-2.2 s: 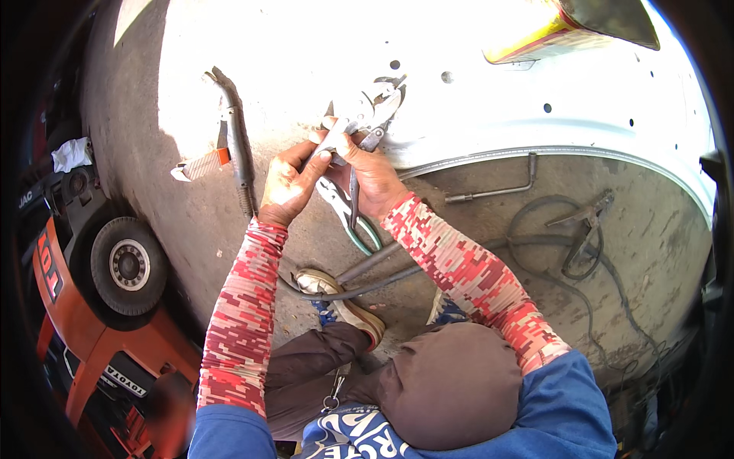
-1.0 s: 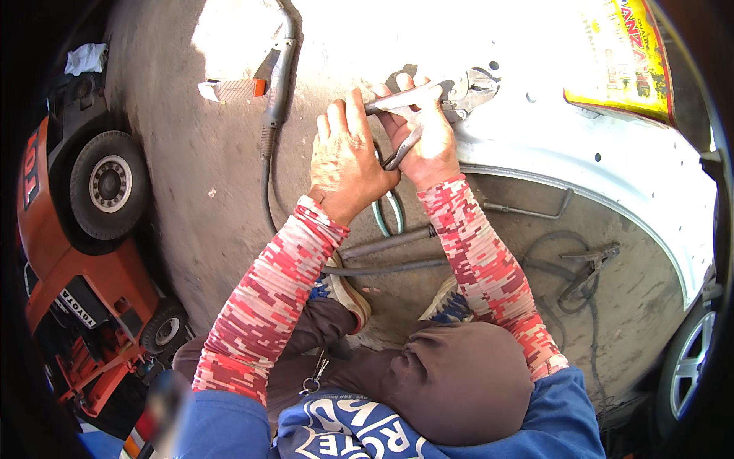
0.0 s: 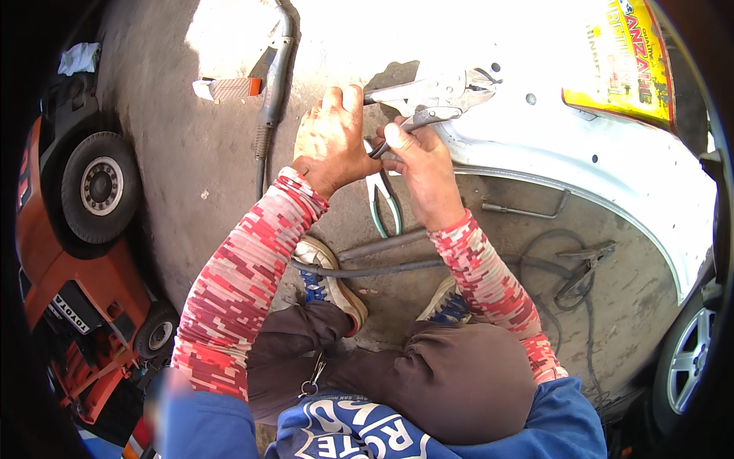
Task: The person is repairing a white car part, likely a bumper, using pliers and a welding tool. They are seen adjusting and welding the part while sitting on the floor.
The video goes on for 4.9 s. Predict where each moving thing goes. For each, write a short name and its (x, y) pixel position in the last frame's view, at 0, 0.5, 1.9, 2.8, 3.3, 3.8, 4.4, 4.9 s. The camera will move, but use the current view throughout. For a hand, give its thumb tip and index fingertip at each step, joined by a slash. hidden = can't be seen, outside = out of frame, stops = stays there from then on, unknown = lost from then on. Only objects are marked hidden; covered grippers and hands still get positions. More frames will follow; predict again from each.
silver locking pliers: (434, 99) (442, 94) (443, 94) (433, 95) (375, 134) (374, 176) (435, 97) (430, 92)
left hand: (376, 152)/(354, 91) (373, 144)/(348, 77) (380, 129)/(346, 79) (329, 94)/(337, 120) (306, 121)/(315, 142) (312, 176)/(308, 180) (363, 122)/(352, 119) (394, 200)/(362, 78)
right hand: (397, 122)/(400, 110) (374, 123)/(364, 76) (382, 125)/(363, 79) (402, 167)/(337, 101) (371, 157)/(378, 120) (368, 180)/(374, 155) (403, 127)/(382, 129) (412, 103)/(379, 99)

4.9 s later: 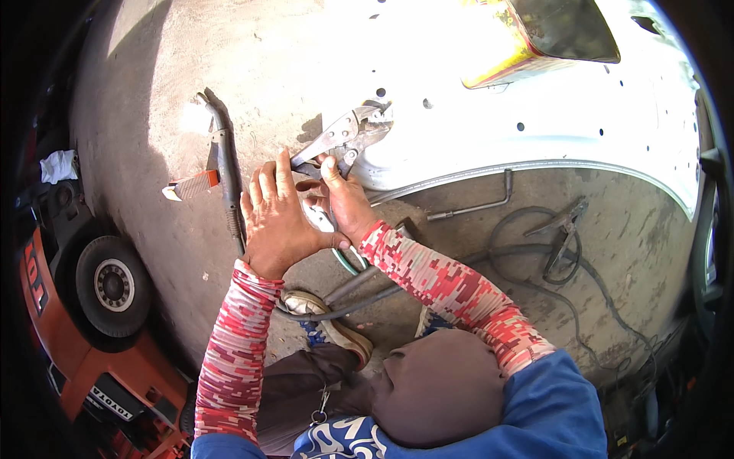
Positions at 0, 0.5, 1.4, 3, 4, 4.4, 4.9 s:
silver locking pliers: (342, 138) (344, 139) (344, 130) (353, 127) (356, 128) (352, 130) (345, 140)
left hand: (343, 242)/(279, 151) (312, 213)/(287, 150) (302, 194)/(287, 142) (311, 185)/(282, 158) (298, 180)/(281, 155) (298, 177)/(284, 152) (317, 175)/(304, 167)
right hand: (328, 155)/(307, 159) (330, 144)/(302, 149) (306, 190)/(296, 148) (301, 165)/(293, 148) (301, 164)/(291, 148) (307, 169)/(292, 148) (510, 106)/(532, 99)

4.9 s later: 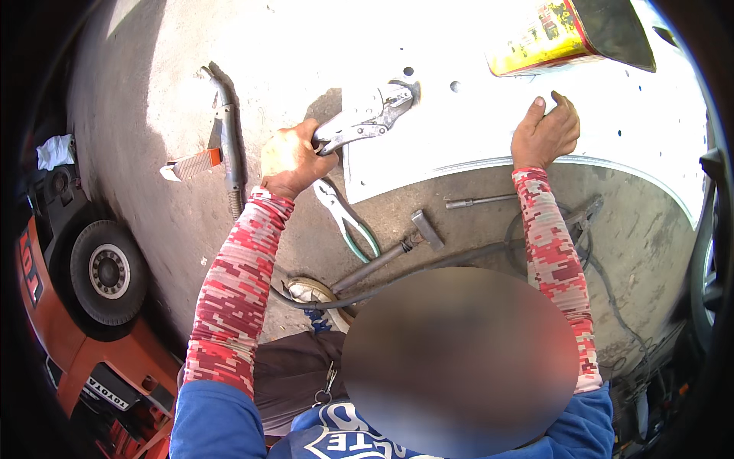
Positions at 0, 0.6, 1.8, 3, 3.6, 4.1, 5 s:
silver locking pliers: (361, 120) (362, 128) (355, 135) (399, 137) (421, 135) (427, 130) (409, 139)
left hand: (329, 156)/(316, 147) (329, 161)/(316, 150) (340, 168)/(326, 161) (402, 175)/(402, 195) (435, 162)/(446, 184) (445, 150)/(462, 174) (436, 180)/(433, 198)
right hand: (534, 97)/(555, 94) (536, 104)/(548, 94) (530, 104)/(539, 89) (498, 123)/(536, 84) unknown

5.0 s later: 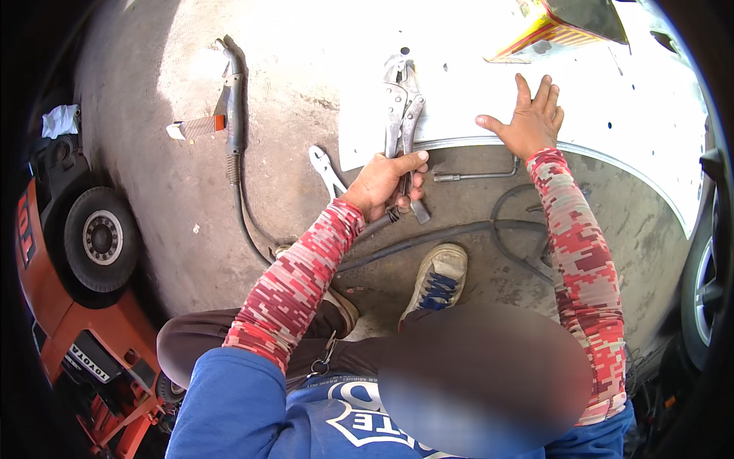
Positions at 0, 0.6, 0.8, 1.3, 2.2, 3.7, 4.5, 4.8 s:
silver locking pliers: (403, 112) (402, 113) (402, 113) (368, 140) (331, 186) (317, 168) (132, 386) (117, 341)
left hand: (425, 153)/(422, 170) (408, 182)/(399, 170) (409, 185)/(403, 172) (358, 180)/(350, 189) (328, 220)/(329, 231) (276, 177)/(343, 160) (124, 386)/(123, 368) (109, 338)/(110, 331)

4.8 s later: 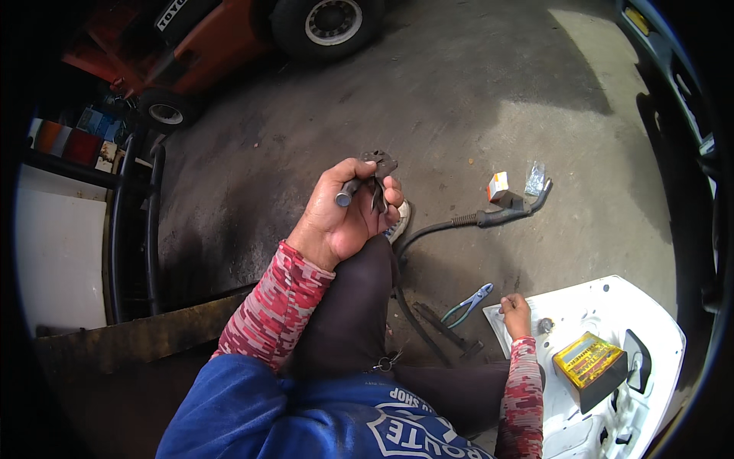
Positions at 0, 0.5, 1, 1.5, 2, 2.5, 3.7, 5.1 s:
silver locking pliers: (372, 179) (465, 141) (481, 107) hidden hidden hidden hidden (301, 123)
left hand: (372, 163)/(383, 170) (451, 174)/(455, 144) (479, 116)/(478, 112) (466, 146)/(466, 141) (465, 151)/(471, 150) (454, 140)/(463, 142) (463, 147)/(469, 156) (304, 138)/(294, 140)
right hand: (504, 299)/(505, 299) (522, 311)/(522, 310) (502, 429)/(502, 430) (290, 369)/(283, 372) (274, 327)/(266, 333) (271, 325)/(264, 334) (278, 325)/(270, 333) (405, 351)/(411, 355)

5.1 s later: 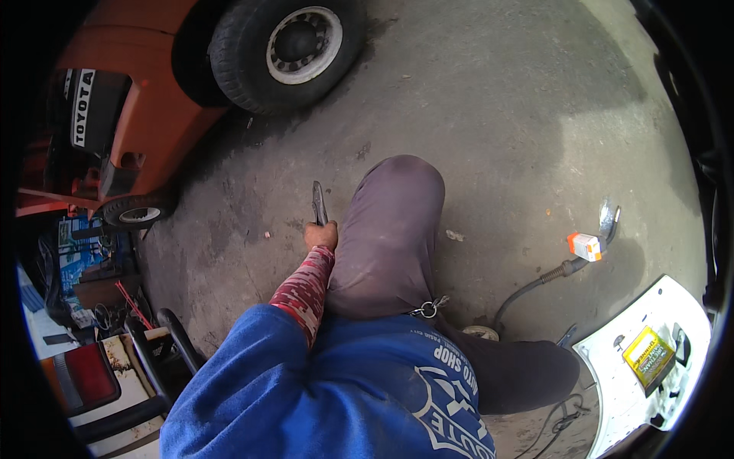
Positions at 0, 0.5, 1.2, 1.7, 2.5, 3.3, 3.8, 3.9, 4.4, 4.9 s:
silver locking pliers: (319, 207) (272, 173) (266, 167) (272, 173) (334, 208) stops
small metal bolt: hidden hidden (256, 143) (268, 162) (301, 188) (316, 182) (320, 183) (324, 175) (461, 258) (461, 258)
left hand: (332, 225)/(316, 228) (286, 178)/(281, 185) (271, 184)/(264, 175) (275, 191)/(272, 182) (313, 208)/(312, 207) (318, 190)/(314, 189) (325, 196)/(323, 196) (337, 188)/(335, 188) (340, 203)/(335, 198) (362, 197)/(363, 187)
right hand: (511, 395)/(514, 394) (591, 339)/(598, 334) (597, 254)/(598, 262) (587, 251)/(585, 267) (589, 258)/(588, 272) (589, 263)/(587, 278) (582, 278)/(576, 284) (577, 287)/(570, 294) (565, 355)/(559, 359) (516, 369)/(522, 378)

